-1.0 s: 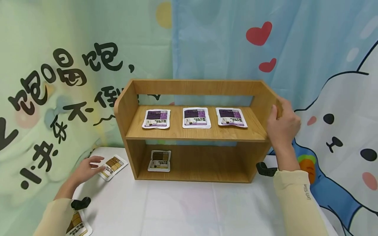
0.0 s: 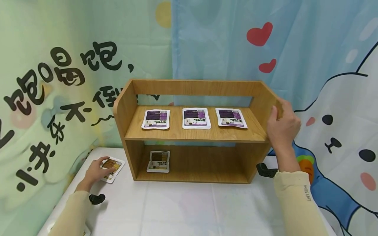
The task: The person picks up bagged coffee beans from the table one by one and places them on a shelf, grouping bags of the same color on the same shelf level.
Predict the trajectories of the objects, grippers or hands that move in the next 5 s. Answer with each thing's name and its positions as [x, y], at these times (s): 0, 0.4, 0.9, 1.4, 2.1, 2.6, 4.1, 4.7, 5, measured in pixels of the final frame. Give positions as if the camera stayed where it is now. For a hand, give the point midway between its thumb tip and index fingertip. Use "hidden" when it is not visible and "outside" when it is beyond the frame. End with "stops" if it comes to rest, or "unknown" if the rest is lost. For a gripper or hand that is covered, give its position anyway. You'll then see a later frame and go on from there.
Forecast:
white and brown coffee bag: [110, 169] [108, 172] [110, 176] [112, 182] [135, 191] [155, 181] [190, 161] [193, 161] [193, 160]
left hand: [130, 160] [129, 163] [129, 165] [132, 172] [154, 181] [171, 173] [204, 154] [208, 154] [208, 154]

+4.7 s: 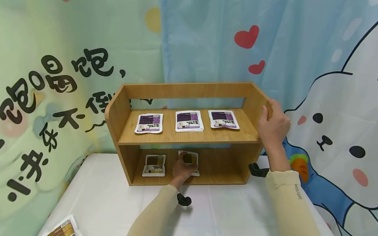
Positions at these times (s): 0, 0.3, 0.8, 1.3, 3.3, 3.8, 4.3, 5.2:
white and brown coffee bag: [63, 230] [63, 230] [63, 230] [63, 230] hidden hidden [106, 215] [168, 198]

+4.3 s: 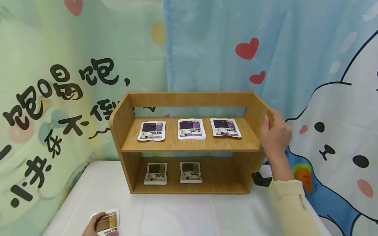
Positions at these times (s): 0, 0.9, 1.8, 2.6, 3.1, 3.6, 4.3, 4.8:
white and brown coffee bag: [106, 224] [169, 206] [196, 187] [216, 174] [218, 171] [221, 170] stops
left hand: [129, 215] [188, 196] [213, 179] [231, 165] [233, 163] [236, 164] [235, 166] [234, 167]

